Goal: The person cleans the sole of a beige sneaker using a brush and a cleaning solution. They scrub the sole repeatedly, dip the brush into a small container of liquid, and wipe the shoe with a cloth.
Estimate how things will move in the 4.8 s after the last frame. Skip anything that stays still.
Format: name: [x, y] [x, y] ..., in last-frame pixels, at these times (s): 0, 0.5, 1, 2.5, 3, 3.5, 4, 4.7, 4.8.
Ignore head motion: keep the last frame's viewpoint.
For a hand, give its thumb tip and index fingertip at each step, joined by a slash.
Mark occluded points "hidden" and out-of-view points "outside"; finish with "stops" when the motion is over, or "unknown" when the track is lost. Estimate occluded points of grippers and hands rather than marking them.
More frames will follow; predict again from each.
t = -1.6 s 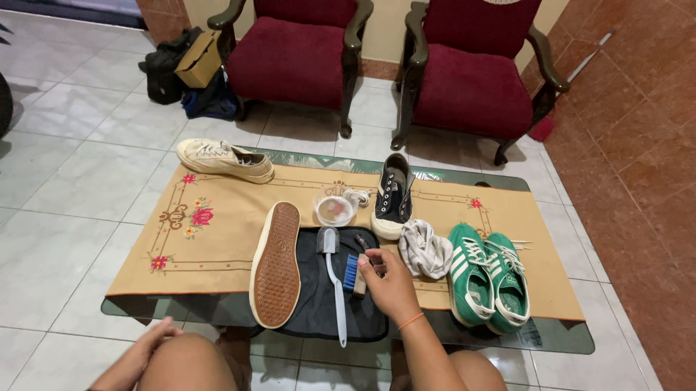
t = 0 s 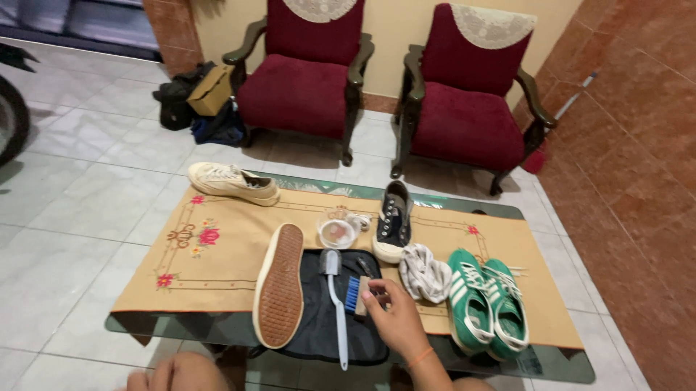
unlaced beige sneaker: [280, 287] [280, 287] [280, 287] [266, 236] [264, 238] [258, 236] [258, 235] [261, 246] [265, 249]
wooden brush with blue bristles: [358, 295] [358, 295] [358, 295] [361, 288] [360, 285] [365, 285] [371, 271] [345, 278] [344, 277]
right hand: [366, 293]/[368, 286] [370, 297]/[371, 291] [395, 301]/[392, 297] [364, 275]/[374, 274] [350, 283]/[374, 270] [368, 277]/[372, 266] [376, 257]/[365, 258] [355, 260]/[348, 259] [351, 260]/[346, 257]

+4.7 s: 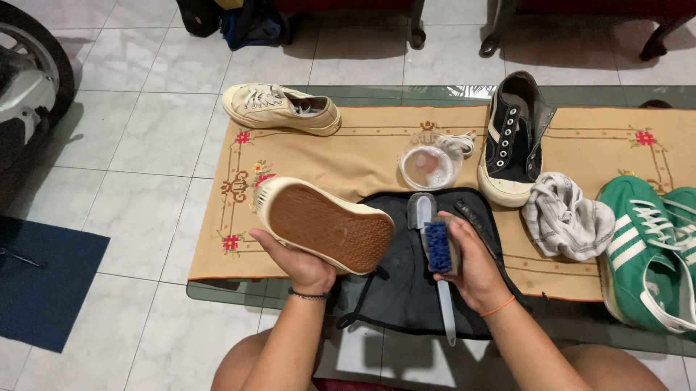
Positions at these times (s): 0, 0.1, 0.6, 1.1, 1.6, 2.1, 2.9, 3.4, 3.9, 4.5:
unlaced beige sneaker: [323, 225] [329, 227] [330, 235] [325, 236] [326, 232] [337, 241] [334, 239] [337, 241] stops
wooden brush with blue bristles: [440, 247] [438, 247] [425, 246] [398, 252] [395, 247] [388, 258] [398, 242] [403, 236] [409, 236] [377, 266]
left hand: [257, 228]/[287, 192] [268, 228]/[297, 196] [262, 239]/[305, 206] [251, 238]/[278, 197] [252, 234]/[276, 190] [266, 254]/[304, 210] [268, 256]/[303, 207] [267, 256]/[296, 204] [261, 259]/[307, 210] [262, 259]/[309, 210]
right hand: [454, 223]/[440, 215] [449, 225]/[438, 213] [429, 236]/[429, 217] [400, 243]/[406, 233] [385, 253]/[399, 227] [381, 266]/[392, 230] [395, 248]/[407, 217] [395, 242]/[412, 217] [403, 236]/[416, 216] [371, 276]/[381, 233]

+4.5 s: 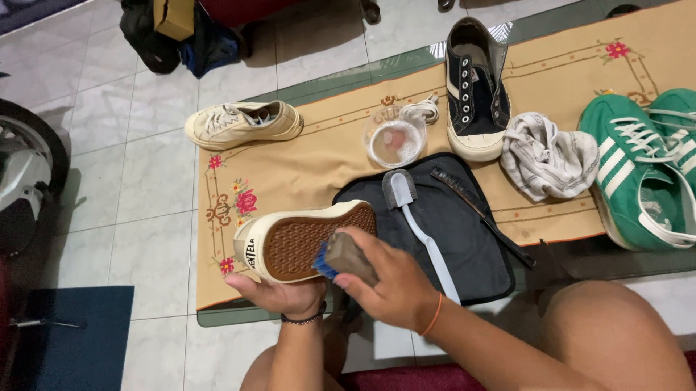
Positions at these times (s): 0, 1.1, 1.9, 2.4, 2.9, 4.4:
unlaced beige sneaker: [306, 243] [296, 239] [295, 236] [299, 238] [305, 241] [295, 231]
wooden brush with blue bristles: [345, 258] [449, 212] [455, 220] stops
thin black brush: [483, 216] [483, 216] [489, 204] [362, 233] [322, 260] [391, 238]
left hand: [230, 280]/[266, 220] [216, 267]/[238, 215] [204, 267]/[223, 210] [219, 269]/[257, 218] [238, 267]/[264, 218] [221, 245]/[242, 208]
right hand: [344, 269]/[347, 223] [445, 219]/[454, 198] [493, 214]/[498, 209] [387, 264]/[383, 249] [354, 279]/[367, 286] [409, 243]/[437, 256]

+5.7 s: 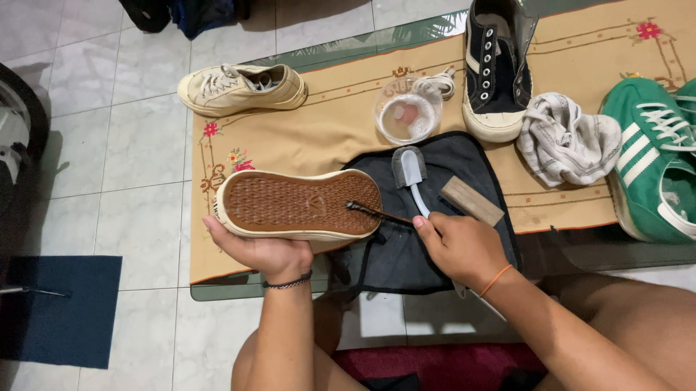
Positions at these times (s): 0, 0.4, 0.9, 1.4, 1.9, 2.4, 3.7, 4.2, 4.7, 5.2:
unlaced beige sneaker: [299, 206] [294, 204] [297, 207] [294, 206] [295, 203] [294, 207] [300, 206] [299, 211] [201, 213] [194, 214]
thin black brush: [400, 220] [414, 200] [357, 210] [379, 207] [369, 211] [344, 221] [341, 267] [337, 244] [343, 257] [401, 228]
left hand: [203, 213]/[229, 178] [196, 211]/[215, 174] [207, 215]/[224, 179] [203, 211]/[218, 175] [203, 211]/[219, 176] [202, 212]/[220, 178] [209, 224]/[232, 187] [209, 228]/[237, 190] [124, 276]/[161, 206] [169, 259]/[145, 247]
right hand: [420, 219]/[438, 243] [429, 215]/[440, 225] [383, 229]/[383, 235] [398, 224]/[401, 238] [397, 224]/[391, 229] [369, 250]/[373, 241] [351, 285]/[372, 286] [359, 274]/[379, 282] [374, 278]/[390, 283] [418, 246]/[424, 250]

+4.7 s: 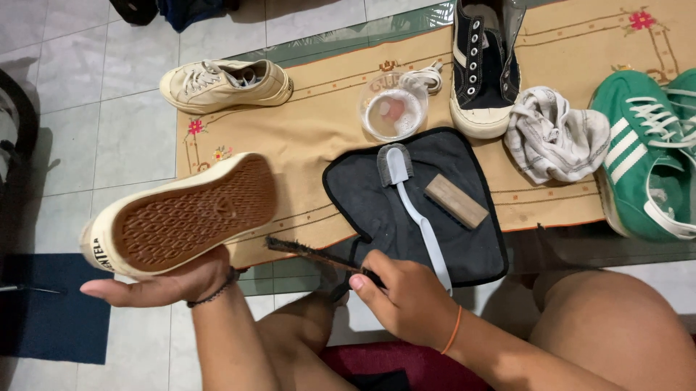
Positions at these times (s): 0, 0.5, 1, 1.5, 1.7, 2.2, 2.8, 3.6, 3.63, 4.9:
unlaced beige sneaker: [183, 215] [178, 215] [246, 195] [260, 215] [244, 205] stops
thin black brush: [326, 260] [385, 229] [419, 189] [448, 162] [499, 161] [625, 90] [672, 71] [559, 110] [554, 112] [456, 113]
black sneaker with white toe cap: [485, 64] [485, 64] [485, 64] [485, 64] [485, 64] [494, 43] outside [309, 254] [306, 254] [276, 256]
left hand: [93, 287]/[132, 213] [145, 265]/[118, 255] [303, 194]/[267, 206] [359, 192]/[327, 201] [442, 172]/[429, 149] [477, 111]/[490, 88] [380, 6]/outside [246, 274]/[219, 257] [239, 274]/[197, 252] [203, 258]/[214, 224]
right hand: [357, 281]/[374, 285] [401, 249]/[408, 252] [446, 217]/[443, 223] [468, 201]/[459, 204] [499, 191]/[485, 188] [579, 164]/[555, 166] [613, 143]/[586, 155] [565, 162]/[532, 164] [564, 162]/[531, 162] [494, 132]/[480, 104]

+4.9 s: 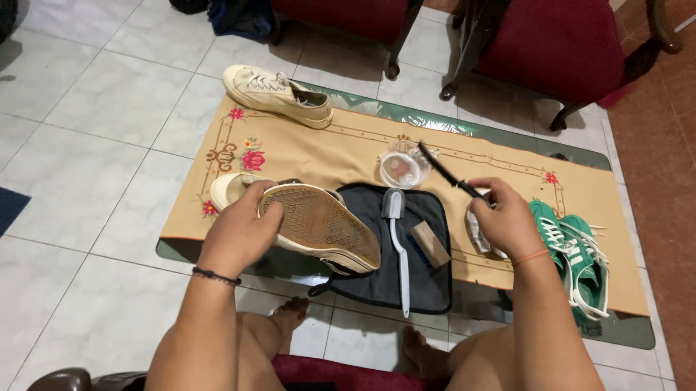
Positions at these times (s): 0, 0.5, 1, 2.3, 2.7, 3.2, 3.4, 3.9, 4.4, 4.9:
thin black brush: [458, 181] [449, 180] [435, 175] [433, 177] [437, 184] [436, 187] [436, 189] [435, 189] [431, 186] [435, 181]
black sneaker with white toe cap: [319, 226] [333, 218] [350, 222] [344, 226] [342, 225] [335, 228] stops
left hand: [276, 203]/[277, 185] [295, 185]/[291, 186] [328, 193]/[319, 178] [303, 190]/[305, 185] [297, 188]/[299, 182] [291, 192]/[299, 184] [292, 193]/[300, 185] [287, 194]/[299, 184] stops
right hand: [478, 201]/[473, 181] [466, 197]/[464, 183] [444, 182]/[442, 177] [444, 191]/[437, 183] [447, 203]/[444, 194] [446, 210]/[443, 199] [446, 212]/[443, 201] [447, 211]/[445, 199] [442, 209]/[440, 199] [451, 205]/[446, 197]

